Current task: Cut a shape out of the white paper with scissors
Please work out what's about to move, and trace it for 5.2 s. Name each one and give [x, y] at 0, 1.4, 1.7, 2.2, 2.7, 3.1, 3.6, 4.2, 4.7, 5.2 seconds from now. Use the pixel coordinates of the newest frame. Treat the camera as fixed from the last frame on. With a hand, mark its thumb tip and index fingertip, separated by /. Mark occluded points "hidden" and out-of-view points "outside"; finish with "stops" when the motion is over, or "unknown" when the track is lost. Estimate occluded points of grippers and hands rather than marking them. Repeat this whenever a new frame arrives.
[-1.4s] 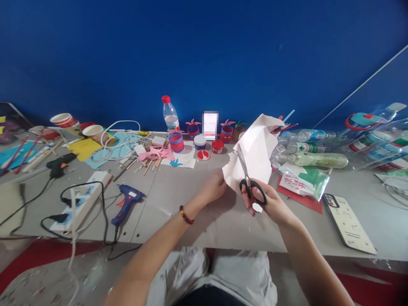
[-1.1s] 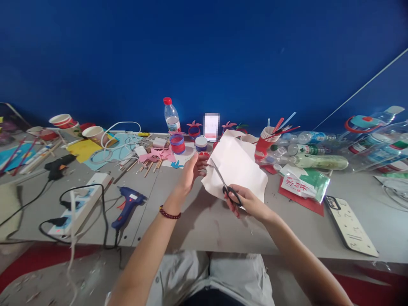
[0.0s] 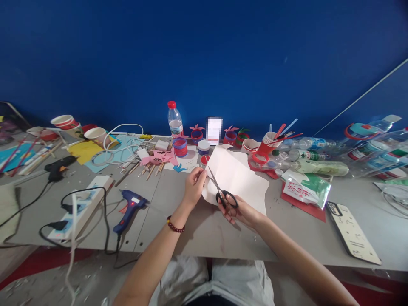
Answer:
large white paper sheet: [235, 178] [239, 179] [243, 176] [240, 168] [242, 168] [243, 169] [248, 170] [246, 172] [255, 174] [249, 173]
left hand: [207, 171]/[203, 181] [213, 177]/[203, 186] [214, 176]/[206, 186] [214, 176]/[210, 186] [215, 177]/[211, 188] [214, 178]/[211, 189] [215, 174]/[216, 184] [213, 175]/[211, 187] [211, 175]/[207, 185] [215, 174]/[215, 183]
right hand: [225, 194]/[219, 204] [230, 190]/[221, 206] [234, 191]/[221, 204] [228, 193]/[225, 200] [230, 195]/[226, 201] [232, 195]/[228, 201] [229, 192]/[229, 198] stops

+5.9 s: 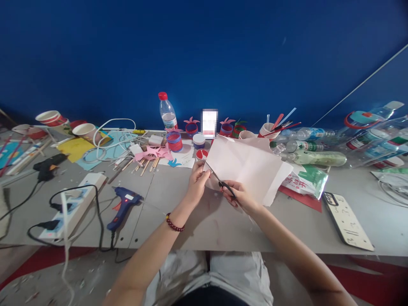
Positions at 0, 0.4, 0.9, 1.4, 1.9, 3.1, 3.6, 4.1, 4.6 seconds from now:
black-handled scissors: [222, 184] [222, 183] [220, 176] [212, 181] [212, 188] [218, 184] stops
large white paper sheet: [247, 168] [249, 170] [249, 183] [235, 206] [227, 222] [236, 212] stops
left hand: [210, 170]/[210, 178] [209, 169]/[206, 179] [210, 158]/[202, 167] [204, 167]/[198, 173] [209, 176]/[202, 180] [207, 170]/[205, 178] [209, 170]/[206, 178] [208, 170]/[206, 178] [210, 169]/[209, 177]
right hand: [222, 186]/[224, 191] [224, 184]/[224, 192] [219, 176]/[219, 190] [207, 184]/[212, 194] [206, 194]/[207, 204] [217, 187]/[221, 194] [217, 183]/[218, 194] stops

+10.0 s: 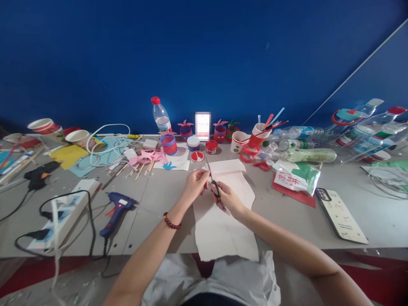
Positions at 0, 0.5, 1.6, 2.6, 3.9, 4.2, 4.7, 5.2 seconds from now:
black-handled scissors: [213, 183] [212, 185] [216, 179] [217, 179] [220, 173] [220, 175] [215, 180] [214, 184]
large white paper sheet: [224, 217] [224, 217] [224, 217] [224, 217] [224, 217] [214, 210] [206, 215] [207, 216]
small white paper cutout: [209, 178] [207, 177] [206, 170] [205, 169] hidden hidden hidden [208, 173]
left hand: [211, 171]/[209, 178] [210, 171]/[207, 178] [208, 167]/[206, 174] [208, 170]/[205, 177] [204, 170]/[195, 160] [205, 169]/[200, 162] [202, 179]/[198, 158] [210, 171]/[208, 177]
right hand: [212, 183]/[214, 192] [210, 188]/[213, 194] [216, 178]/[219, 185] [217, 180]/[220, 187] [222, 173]/[221, 183] [218, 175]/[221, 184] [214, 178]/[216, 188] [211, 185]/[214, 193]

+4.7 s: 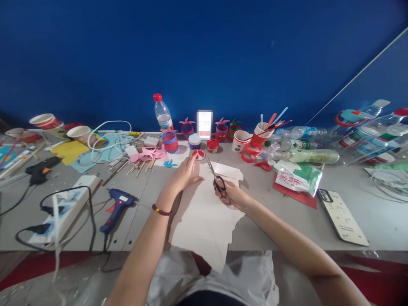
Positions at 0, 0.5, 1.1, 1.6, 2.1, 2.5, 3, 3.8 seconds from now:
left hand: [203, 177]/[200, 156] [212, 170]/[210, 175] [210, 168]/[209, 173] [210, 168]/[207, 172] [209, 167]/[207, 169] [208, 167]/[206, 170] [209, 168]/[208, 171] [208, 169]/[205, 173]
right hand: [216, 176]/[218, 186] [212, 183]/[215, 191] [211, 182]/[216, 191] [217, 176]/[222, 183] [219, 175]/[221, 183] [218, 176]/[221, 184] [216, 178]/[219, 185] [215, 179]/[220, 184]

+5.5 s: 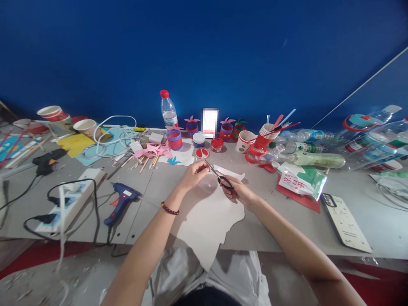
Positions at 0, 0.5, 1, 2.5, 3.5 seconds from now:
black-handled scissors: [219, 177] [220, 177] [219, 178] [230, 158] [222, 159]
right hand: [220, 179]/[223, 185] [220, 180]/[224, 185] [220, 180]/[223, 185] [235, 161]/[236, 158] [220, 177]/[221, 170]

